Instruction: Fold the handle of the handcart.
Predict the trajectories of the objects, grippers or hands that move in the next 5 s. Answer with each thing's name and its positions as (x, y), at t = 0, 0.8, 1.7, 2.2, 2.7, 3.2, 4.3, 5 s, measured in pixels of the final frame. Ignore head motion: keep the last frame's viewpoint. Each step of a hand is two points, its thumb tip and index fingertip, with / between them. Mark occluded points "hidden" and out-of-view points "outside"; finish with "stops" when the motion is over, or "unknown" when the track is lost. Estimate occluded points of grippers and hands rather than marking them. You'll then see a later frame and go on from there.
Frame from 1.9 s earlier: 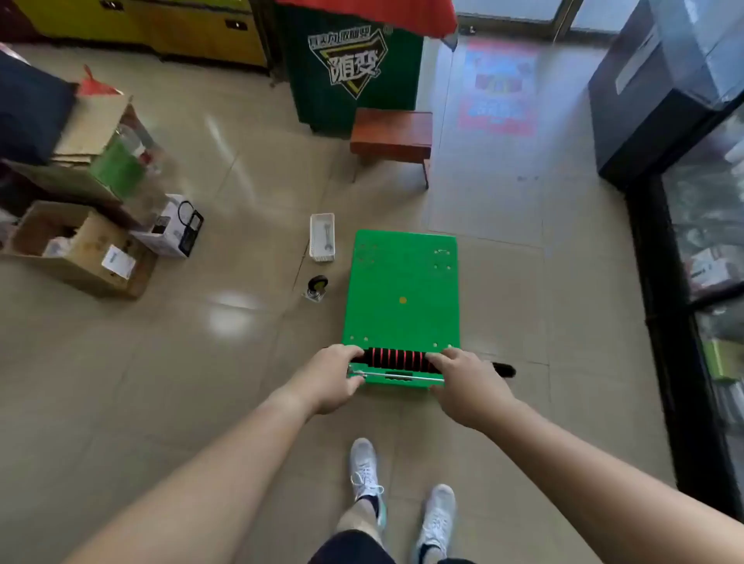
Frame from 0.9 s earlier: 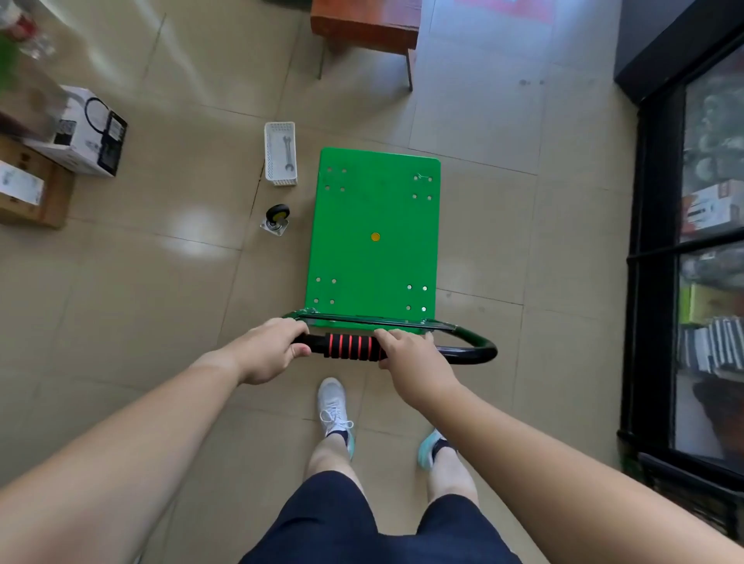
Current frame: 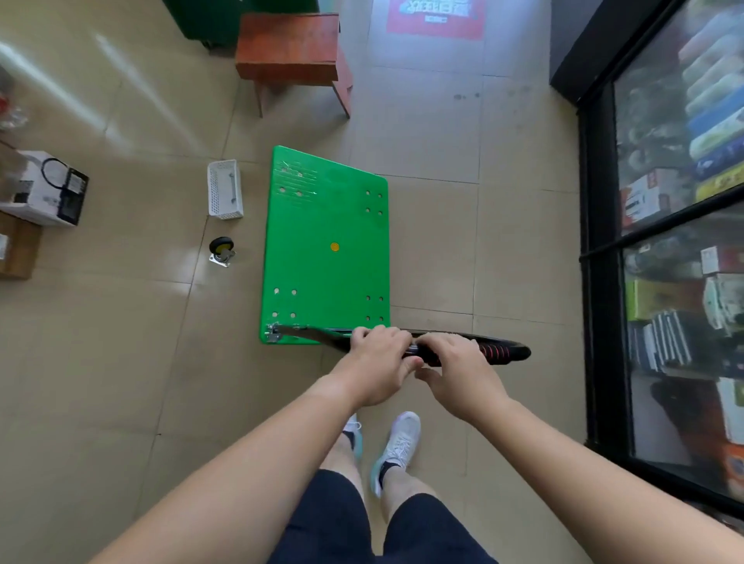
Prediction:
green platform handcart: (332, 256) (385, 246) (465, 270) (470, 272) (445, 265) (409, 264) (373, 259) (306, 259)
left hand: (419, 355)/(406, 350) (465, 347)/(461, 341) (551, 342)/(543, 334) (559, 339)/(555, 334) (483, 337)/(473, 327) (450, 333)/(441, 328) (402, 327)/(391, 322) (329, 331)/(319, 327)
right hand: (419, 371)/(418, 344) (528, 366)/(524, 349) (595, 352)/(587, 340) (607, 350)/(598, 345) (546, 341)/(542, 332) (529, 347)/(509, 330) (480, 346)/(471, 337) (407, 341)/(398, 334)

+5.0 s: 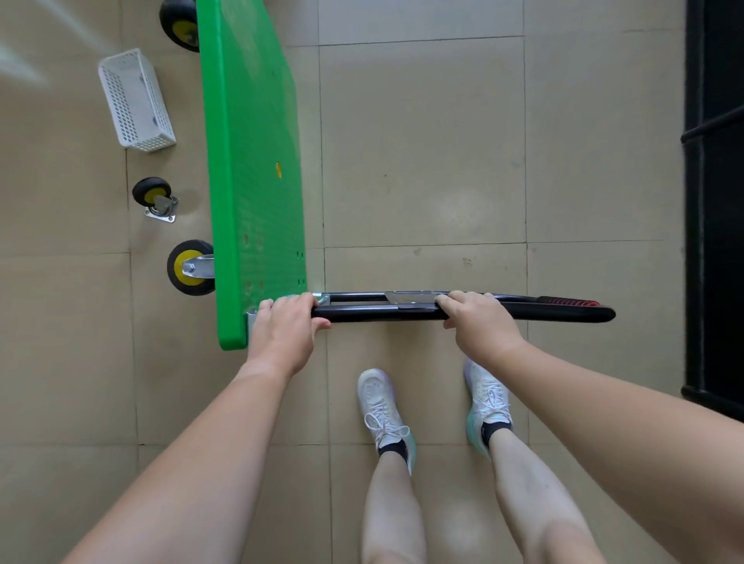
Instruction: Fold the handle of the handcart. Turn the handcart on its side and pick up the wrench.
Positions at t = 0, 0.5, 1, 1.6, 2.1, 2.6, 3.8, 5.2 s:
green platform handcart: (262, 192) (206, 203) (201, 196) outside stops
left hand: (327, 314)/(309, 308) (262, 320)/(249, 315) (295, 328)/(281, 310) unknown
right hand: (463, 314)/(444, 302) (400, 316)/(382, 306) (387, 325)/(389, 307) unknown

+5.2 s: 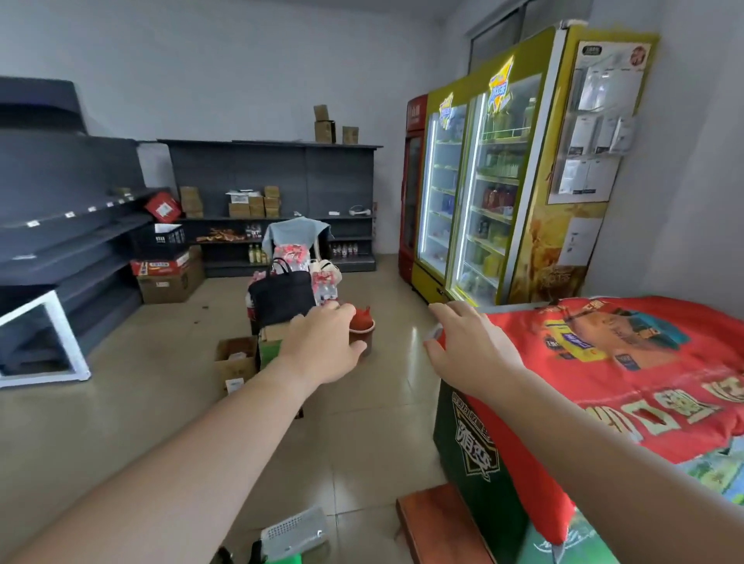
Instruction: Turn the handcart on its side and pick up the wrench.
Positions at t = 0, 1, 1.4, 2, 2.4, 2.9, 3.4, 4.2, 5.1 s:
green platform handcart: (282, 559) (282, 559) (282, 559) (282, 559) outside outside outside outside outside
left hand: (364, 338)/(353, 316) (212, 356)/(193, 355) (171, 437)/(149, 446) outside outside outside outside (271, 563)/outside (284, 542)/(267, 539)
right hand: (430, 335)/(432, 309) (257, 326)/(251, 315) (224, 394)/(211, 388) (225, 541)/(214, 547) outside outside outside outside (279, 552)/(260, 556)

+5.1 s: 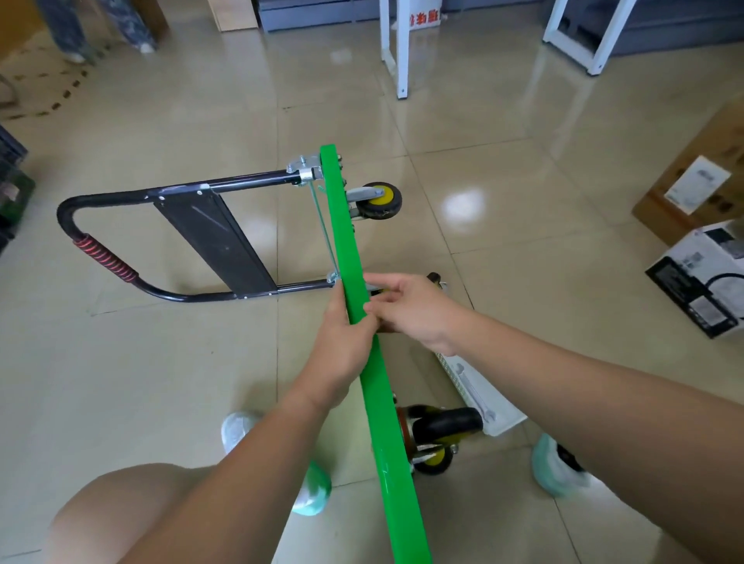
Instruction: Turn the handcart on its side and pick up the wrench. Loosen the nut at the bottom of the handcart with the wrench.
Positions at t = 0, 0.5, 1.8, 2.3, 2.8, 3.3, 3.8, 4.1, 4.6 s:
green platform handcart: (358, 308) (365, 291) (381, 292) (386, 290) (391, 288) (371, 300) (364, 289) (366, 288) (370, 302)
silver open-ended wrench: (470, 392) hidden (472, 384) (470, 386) (473, 378) (472, 325) (462, 268) (453, 262) (442, 293)
left hand: (377, 311)/(370, 270) (380, 292)/(371, 252) (366, 279)/(338, 242) unknown
right hand: (364, 308)/(362, 280) (361, 283)/(360, 259) (472, 382)/(476, 379) (475, 389)/(476, 392) (475, 380)/(476, 379) (466, 325)/(467, 309) (455, 284)/(439, 280) (449, 253)/(432, 266) (428, 262)/(421, 276)

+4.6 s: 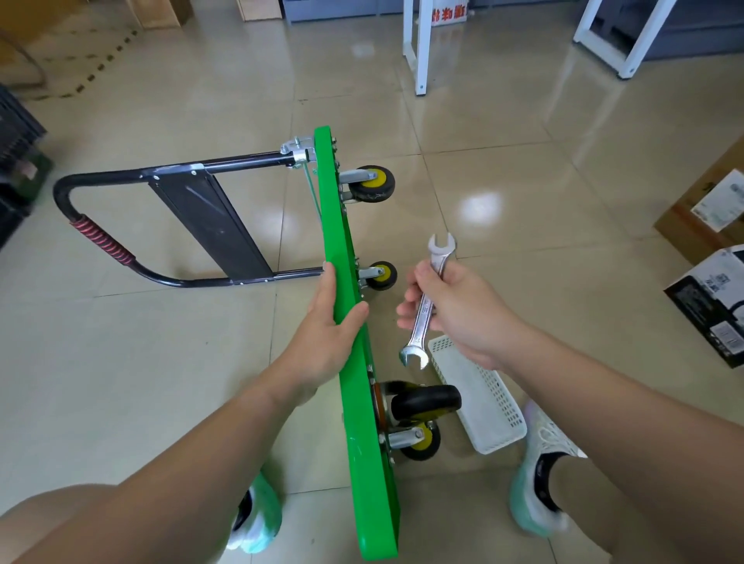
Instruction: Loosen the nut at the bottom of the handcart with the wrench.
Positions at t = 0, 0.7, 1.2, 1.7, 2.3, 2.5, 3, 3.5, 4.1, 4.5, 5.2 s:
green platform handcart: (346, 308) (346, 311) (346, 309) (345, 311) (334, 307) (330, 306) (336, 299) (338, 296) (341, 298) stops
silver open-ended wrench: (427, 302) (392, 307) (376, 320) (370, 317) (355, 314) (350, 314) (358, 316) (358, 314) stops
left hand: (366, 299)/(329, 256) (359, 326)/(330, 278) (352, 325)/(332, 279) (351, 331)/(332, 280) (364, 382)/(326, 283) (358, 381)/(323, 283) (342, 339)/(336, 289) (341, 340)/(332, 293) stops
right hand: (414, 268)/(406, 283) (380, 282)/(371, 288) (353, 312)/(351, 310) (356, 291)/(350, 288) (336, 285)/(341, 287) (331, 284)/(333, 284) (345, 283)/(348, 288) (342, 281)/(349, 287) (345, 275)/(351, 283) stops

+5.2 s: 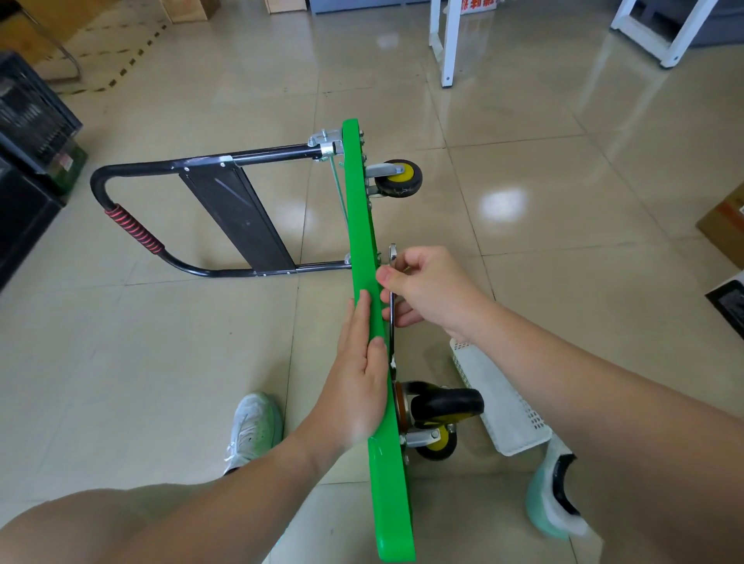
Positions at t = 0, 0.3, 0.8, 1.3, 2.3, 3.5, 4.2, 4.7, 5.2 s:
silver open-ended wrench: (393, 309) (391, 310) (390, 316) (388, 319) (409, 324) (397, 310) (417, 302) (404, 303) (396, 307)
right hand: (376, 270)/(384, 280) (376, 269)/(382, 281) (373, 276)/(376, 289) (374, 287)/(368, 295) (395, 306)/(391, 306) (387, 280)/(383, 292) (408, 282)/(404, 279) (393, 268)/(392, 277) (384, 274)/(381, 284)

